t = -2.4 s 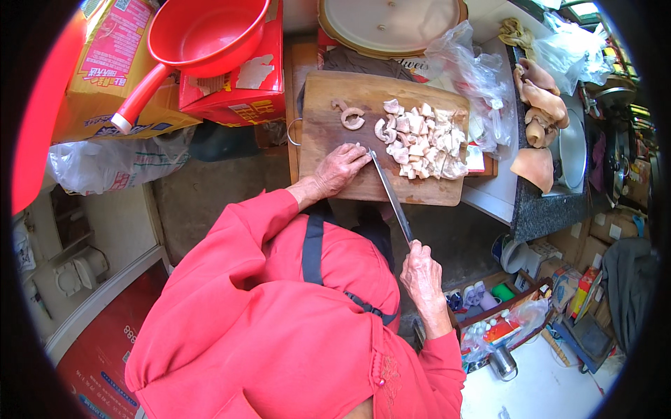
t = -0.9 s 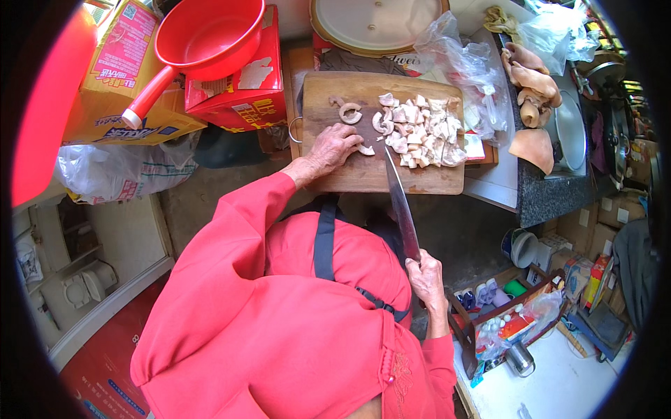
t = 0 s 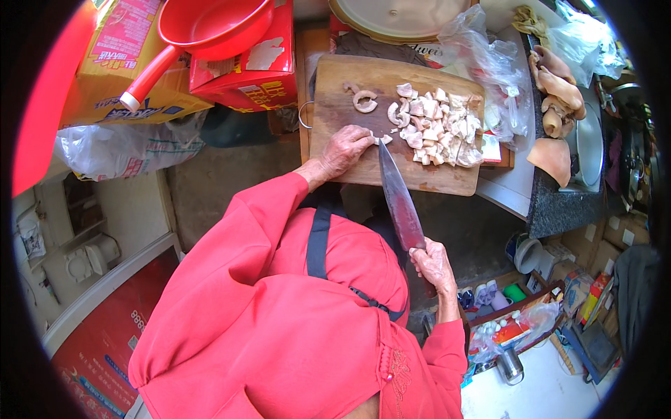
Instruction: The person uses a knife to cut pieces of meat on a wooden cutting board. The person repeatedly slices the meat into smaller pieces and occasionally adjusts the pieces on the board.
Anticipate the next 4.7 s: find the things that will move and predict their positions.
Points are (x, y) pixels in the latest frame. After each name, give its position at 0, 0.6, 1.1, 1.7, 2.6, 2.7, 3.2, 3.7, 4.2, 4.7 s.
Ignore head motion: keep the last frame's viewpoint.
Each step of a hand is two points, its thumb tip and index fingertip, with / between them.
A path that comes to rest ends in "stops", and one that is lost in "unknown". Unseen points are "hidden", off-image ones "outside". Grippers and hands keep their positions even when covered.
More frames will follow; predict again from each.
large kitchen knife: (404, 209) (405, 207) (404, 201) (397, 198) (386, 197) (386, 198) (383, 198) (384, 200) (391, 198) (405, 208)
right hand: (414, 250)/(412, 252) (418, 246)/(417, 249) (419, 240)/(419, 246) (410, 240)/(408, 242) (398, 238)/(398, 242) (399, 239)/(400, 242) (397, 242)/(399, 243) (397, 244)/(399, 243) (408, 240)/(400, 238) (417, 260)/(413, 259)

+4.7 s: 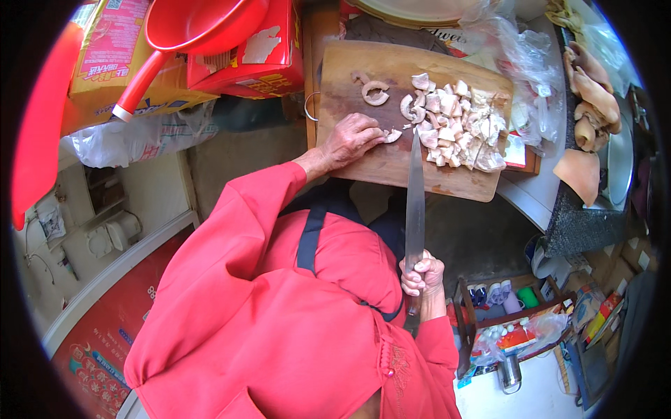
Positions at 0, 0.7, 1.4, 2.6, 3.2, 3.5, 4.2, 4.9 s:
large kitchen knife: (415, 209) (460, 222) (410, 198) (417, 197) (429, 204) (430, 197) (459, 275) (462, 284)
curved pale strip of meat: (391, 136) (388, 145) (365, 136) (375, 143) (409, 141) (425, 141) stops
left hand: (381, 141)/(382, 133) (378, 135)/(375, 129) (373, 130)/(374, 124) (369, 137)/(370, 137) (395, 119)/(399, 118) (384, 120)/(389, 119) (565, 177)/(562, 176) (625, 171)/(626, 167)
right hand: (422, 267)/(417, 265) (449, 273)/(446, 273) (426, 238)/(427, 244) (420, 248)/(418, 252) (418, 248)/(415, 250) (422, 242)/(417, 241) (429, 309)/(423, 309) (432, 316)/(427, 316)

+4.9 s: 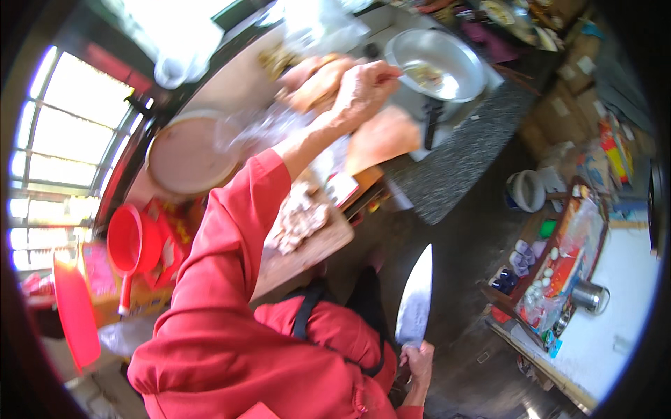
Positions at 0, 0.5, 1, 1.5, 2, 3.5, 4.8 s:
large kitchen knife: (415, 304) (368, 268) (338, 244) (326, 247) (326, 244) (309, 257) (319, 253)
curved pale strip of meat: (233, 257) (233, 257) (242, 257) (248, 258) (263, 255) stops
left hand: (397, 81)/(399, 75) (242, 269)/(240, 264) (261, 251)/(258, 244) (254, 255)/(255, 244) (247, 247)/(245, 240) (259, 258)/(262, 258) (265, 232)/(260, 222)
right hand: (408, 347)/(404, 350) (374, 315)/(372, 320) (341, 290)/(339, 296) (335, 292)/(334, 298) (335, 290)/(334, 294) (326, 300)/(324, 300) (332, 297)/(331, 296)

